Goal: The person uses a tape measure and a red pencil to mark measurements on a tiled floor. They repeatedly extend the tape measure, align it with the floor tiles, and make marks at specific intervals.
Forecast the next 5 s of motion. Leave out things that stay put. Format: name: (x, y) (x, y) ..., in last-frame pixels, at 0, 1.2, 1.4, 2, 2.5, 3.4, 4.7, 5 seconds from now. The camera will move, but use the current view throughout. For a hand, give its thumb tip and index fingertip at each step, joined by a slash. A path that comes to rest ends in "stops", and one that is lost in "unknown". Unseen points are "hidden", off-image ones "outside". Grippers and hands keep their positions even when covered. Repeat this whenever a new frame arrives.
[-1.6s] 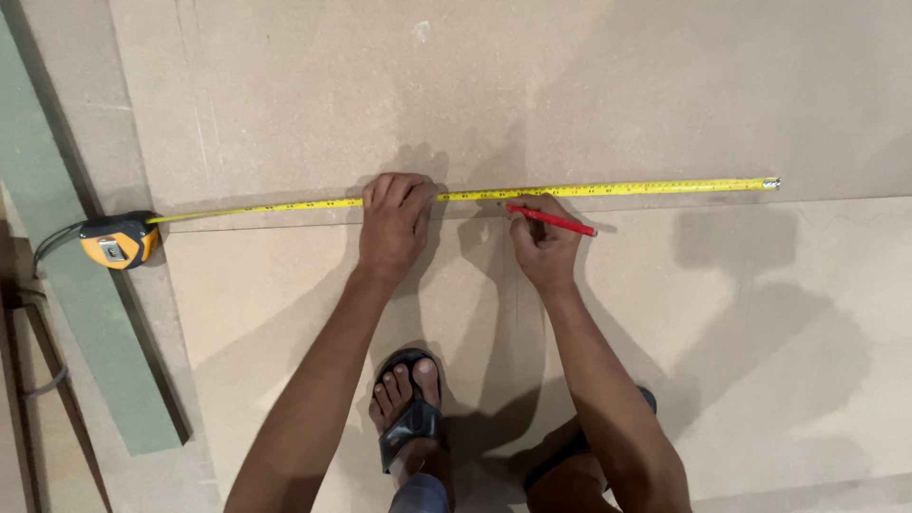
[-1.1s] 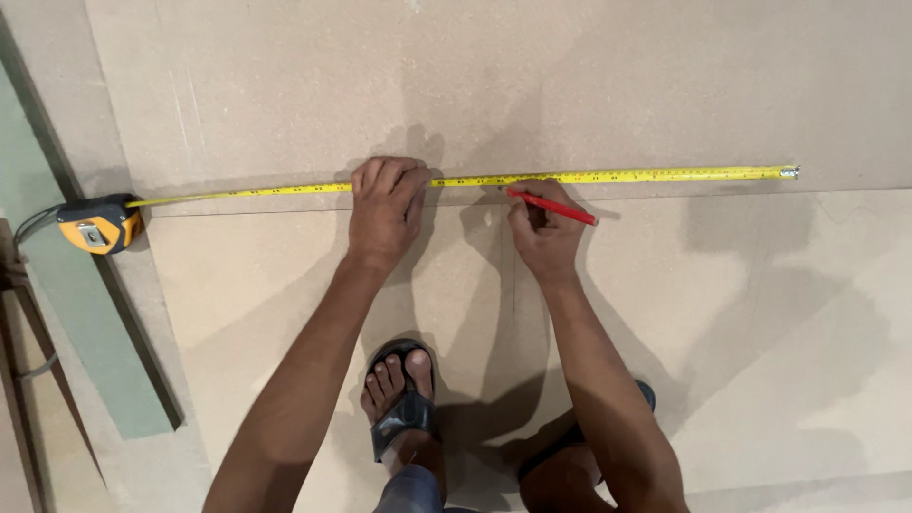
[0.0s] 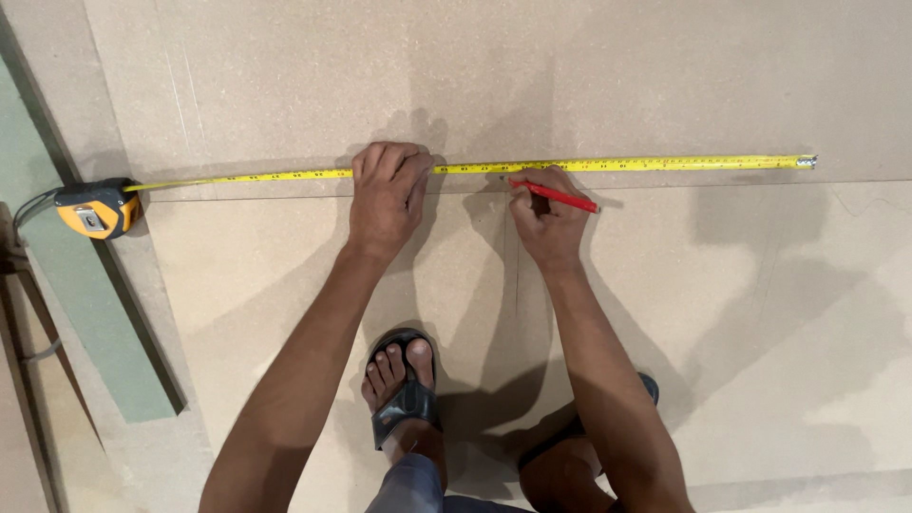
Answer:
red pencil: (554, 195) (551, 195) (552, 194) (570, 189) (568, 185) (531, 196) stops
right hand: (525, 190)/(520, 176) (522, 188)/(516, 176) (520, 191)/(512, 181) (535, 187)/(527, 177) (531, 180)/(526, 171) (498, 189)/(497, 176) stops

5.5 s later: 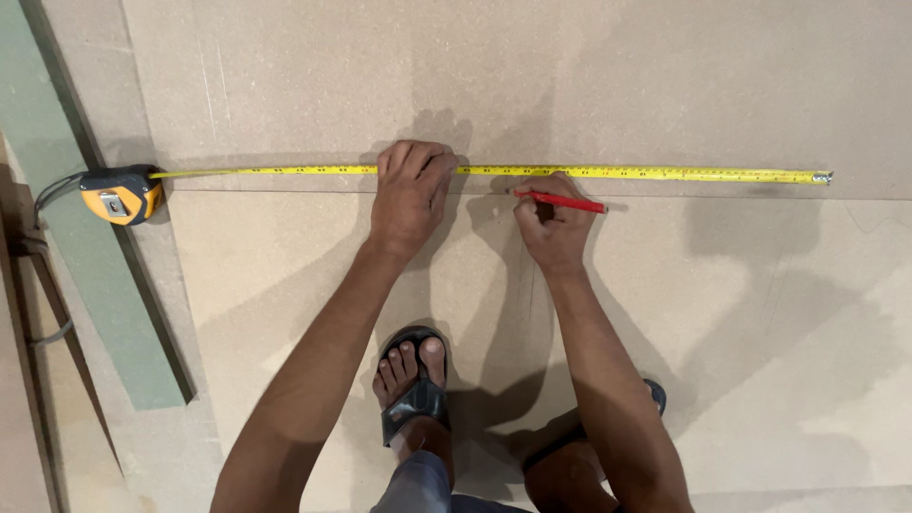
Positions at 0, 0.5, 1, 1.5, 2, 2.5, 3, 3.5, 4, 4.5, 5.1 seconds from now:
yellow tape measure: (121, 195) (135, 202) (124, 239) (131, 199) (143, 192) (129, 233) (107, 243) (170, 212) (178, 183) stops
red pencil: (560, 201) (588, 178) (780, 187) (550, 194) (549, 203) (680, 205) (760, 200) (638, 199) (627, 186) stops
left hand: (448, 177)/(457, 162) (450, 179)/(458, 164) (441, 187)/(452, 170) (451, 194)/(461, 177) (455, 192)/(462, 177) (429, 204)/(428, 184) (436, 205)/(438, 193) (487, 195)/(497, 183) (509, 184)/(520, 170) stops
right hand: (528, 196)/(521, 189) (575, 172)/(568, 150) (750, 193)/(740, 165) (531, 195)/(532, 174) (533, 194)/(531, 186) (673, 205)/(668, 189) (748, 192)/(749, 191) (611, 197)/(621, 176) (610, 177)/(611, 168) stops

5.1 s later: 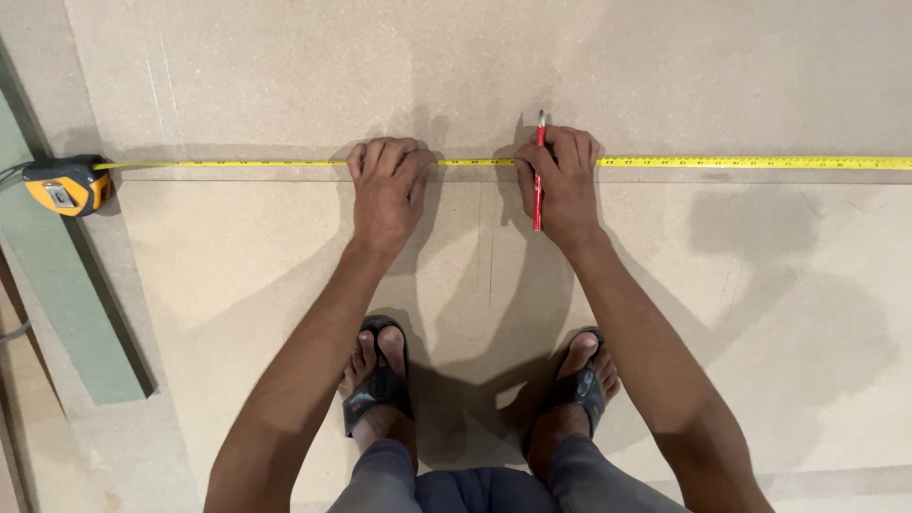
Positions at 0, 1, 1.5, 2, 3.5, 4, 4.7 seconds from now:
yellow tape measure: (67, 185) (426, 172) (405, 175) (409, 182) (422, 160) (416, 165) (427, 170)
red pencil: (539, 172) (620, 158) (646, 189) hidden (517, 209) (605, 146) (611, 157)
left hand: (426, 175)/(433, 159) (224, 220)/(237, 216) (241, 214)/(248, 204) (212, 204)/(217, 199) (232, 192)/(240, 188) (233, 200)/(244, 194) (232, 213)/(241, 203)
right hand: (521, 164)/(522, 155) (601, 144)/(604, 133) (623, 140)/(611, 133) (557, 253)/(549, 210) (503, 200)/(560, 152) (588, 149)/(591, 126) (587, 150)/(591, 141)

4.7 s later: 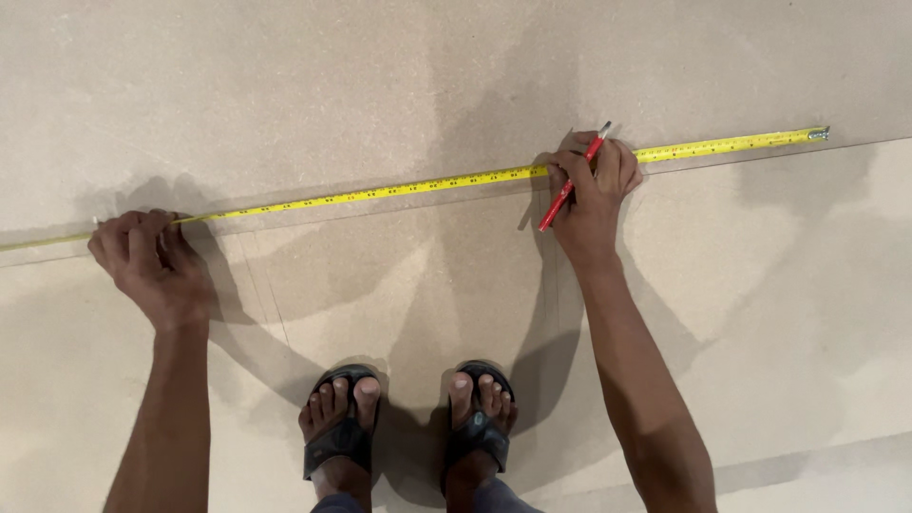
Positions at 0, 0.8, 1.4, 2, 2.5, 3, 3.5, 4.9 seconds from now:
yellow tape measure: (378, 192) (374, 191) (341, 194) outside outside outside outside outside
red pencil: (574, 177) (588, 181) (552, 206) (488, 202) stops
left hand: (165, 241)/(174, 231) (169, 233)/(175, 228) (183, 219)/(181, 210) (229, 200)/(224, 187) (230, 202)/(224, 190) (228, 205)/(223, 191) (229, 200)/(221, 191) (250, 192)/(243, 184)
right hand: (549, 169)/(552, 160) (574, 168)/(570, 154) (539, 181)/(533, 155) (472, 183)/(466, 178) stops

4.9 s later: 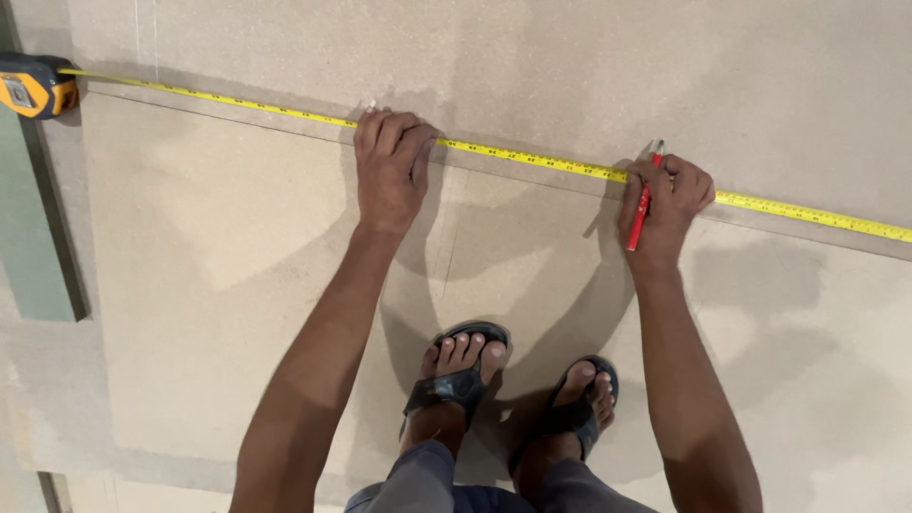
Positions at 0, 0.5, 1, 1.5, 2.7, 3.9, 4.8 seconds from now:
yellow tape measure: (37, 87) (32, 91) (32, 88) (32, 86) (66, 162) (72, 157) (79, 151)
red pencil: (646, 197) (645, 194) (646, 192) (646, 193) (397, 177) (472, 193) (523, 180)
left hand: (431, 141)/(432, 131) (426, 141)/(431, 128) (422, 144)/(432, 125) (422, 143)/(431, 121) (327, 196)/(284, 162) (326, 192)/(283, 153) (330, 189)/(291, 147)
right hand: (632, 175)/(633, 167) (633, 174)/(633, 165) (634, 172)/(636, 164) (635, 173)/(636, 163) (374, 171)/(366, 161) (449, 184)/(441, 177) (505, 172)/(492, 168)

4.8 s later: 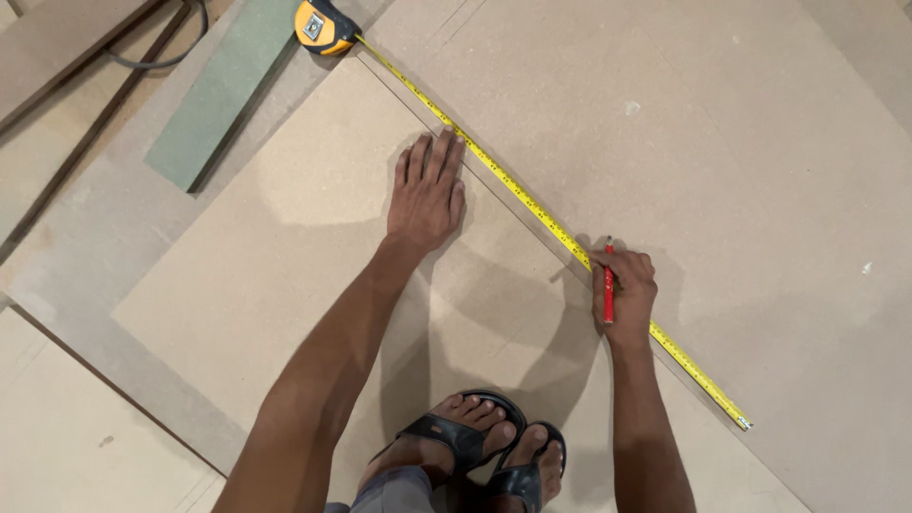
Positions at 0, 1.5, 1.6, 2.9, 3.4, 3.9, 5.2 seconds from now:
yellow tape measure: (326, 29) (353, 18) (367, 11) (382, 11) (387, 9) (396, 8) (424, 15)
left hand: (458, 187)/(457, 139) (465, 185)/(464, 134) (465, 182)/(467, 133) (468, 182)/(472, 131) (470, 181)/(474, 131) (475, 180)/(480, 129) (480, 180)/(490, 134)
right hand: (596, 266)/(592, 257) (602, 272)/(604, 261) (606, 271)/(607, 259) (602, 279)/(607, 265) (602, 277)/(606, 264) (601, 277)/(605, 266) (609, 281)/(610, 272)

